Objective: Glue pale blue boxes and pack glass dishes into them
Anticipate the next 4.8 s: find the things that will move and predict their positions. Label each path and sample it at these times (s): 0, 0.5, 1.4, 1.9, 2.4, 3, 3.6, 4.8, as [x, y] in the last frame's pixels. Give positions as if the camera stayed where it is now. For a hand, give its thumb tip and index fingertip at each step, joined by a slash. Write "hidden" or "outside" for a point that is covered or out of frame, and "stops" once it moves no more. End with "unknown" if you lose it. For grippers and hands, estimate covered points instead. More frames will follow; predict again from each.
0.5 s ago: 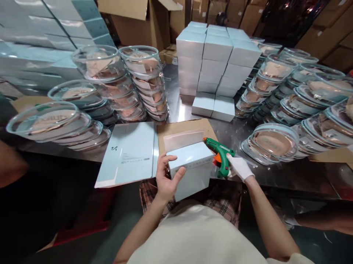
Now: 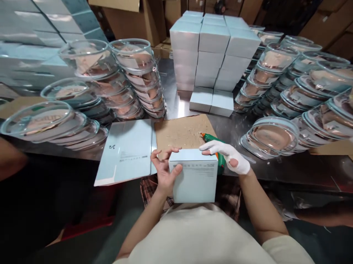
pale blue box: [194, 176] [185, 167] [181, 94] stops
pale blue box: [127, 151] [127, 151] [127, 151] [156, 168] [187, 187] [187, 198] [194, 170] [194, 173]
green hot glue gun: [215, 145] [215, 145] [215, 145] [215, 145] [215, 145] [215, 145] [215, 145] [237, 150]
left hand: [180, 164]/[170, 152] [162, 148]/[160, 148] [133, 155]/[121, 147] unknown
right hand: [224, 162]/[202, 153] [196, 186]/[203, 159] [175, 104]/[178, 99] [198, 140]/[193, 129] [199, 176]/[194, 182] [219, 199]/[193, 206] [210, 176]/[209, 154] [220, 165]/[217, 168]

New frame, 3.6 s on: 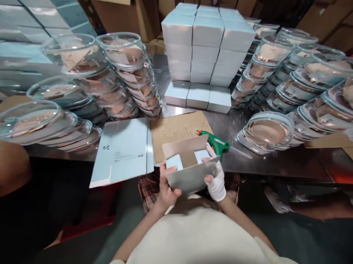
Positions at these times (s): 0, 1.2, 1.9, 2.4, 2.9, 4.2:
pale blue box: [190, 167] [189, 170] [185, 171] [189, 173] [187, 180] [174, 139]
green hot glue gun: [217, 144] [232, 146] [222, 149] [208, 146] stops
left hand: [182, 187]/[177, 170] [184, 162]/[180, 156] [178, 164]/[174, 159] [182, 169]/[178, 162] [175, 164]/[173, 161] [233, 164]/[242, 114]
right hand: [205, 173]/[204, 151] [215, 162]/[212, 164] [215, 159]/[218, 162] [210, 146]/[211, 144] [199, 170]/[192, 160] [209, 148]/[209, 151]

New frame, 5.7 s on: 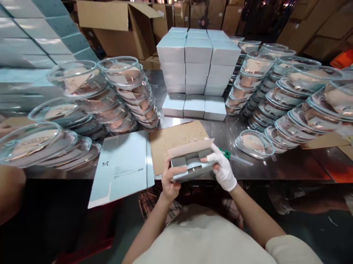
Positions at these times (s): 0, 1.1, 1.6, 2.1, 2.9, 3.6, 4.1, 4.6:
pale blue box: [191, 161] [190, 174] [189, 176] [189, 180] [191, 184] [218, 98] [214, 102] [215, 104]
green hot glue gun: [226, 155] [235, 162] [216, 164] [215, 157] [211, 154] stops
right hand: [210, 165]/[203, 153] [217, 171]/[215, 171] [210, 173]/[216, 174] [216, 151]/[216, 158] [206, 173]/[199, 159] [219, 114]/[220, 101] [214, 111]/[216, 101] [213, 108]/[220, 95]

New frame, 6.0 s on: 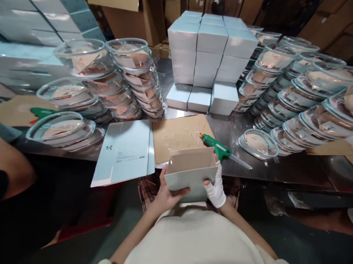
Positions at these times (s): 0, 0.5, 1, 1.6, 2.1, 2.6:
pale blue box: [190, 175] [191, 182] [185, 183] [195, 179] [189, 178] [192, 183]
green hot glue gun: [218, 148] [218, 148] [212, 158] [206, 168] [220, 151] [217, 146]
right hand: [205, 184]/[211, 157] [221, 162]/[224, 157] unknown

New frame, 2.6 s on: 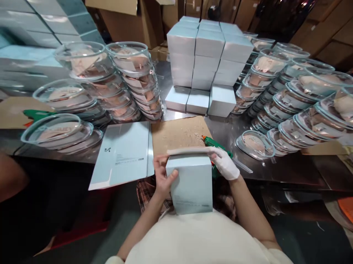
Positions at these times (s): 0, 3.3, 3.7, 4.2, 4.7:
pale blue box: [191, 183] [188, 151] [189, 150] [190, 177] [192, 178]
green hot glue gun: [215, 147] [215, 147] [219, 154] [243, 147] [203, 171]
left hand: [177, 170]/[170, 158] [178, 167]/[176, 158] [185, 172]/[178, 158] [180, 169]/[177, 164] [189, 172]/[186, 166]
right hand: [209, 156]/[200, 152] [208, 145]/[215, 135] [216, 161]/[222, 167] [226, 159]/[226, 163] [198, 180]/[202, 180]

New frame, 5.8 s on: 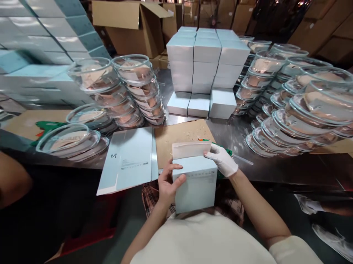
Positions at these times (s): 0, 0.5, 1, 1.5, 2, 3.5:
pale blue box: [195, 183] [189, 181] [180, 159] [197, 99] stops
pale blue box: [129, 159] [129, 159] [129, 159] [129, 159] [128, 155] [195, 179]
left hand: [183, 172]/[178, 168] [179, 168]/[179, 167] [153, 146]/[154, 140] [134, 159]/[112, 150] [116, 155]/[101, 153] [187, 201]/[181, 179]
right hand: [204, 150]/[198, 147] [202, 167]/[193, 164] [197, 177]/[191, 170] [196, 103]/[200, 98] [206, 144]/[203, 139] [211, 182]/[204, 164]

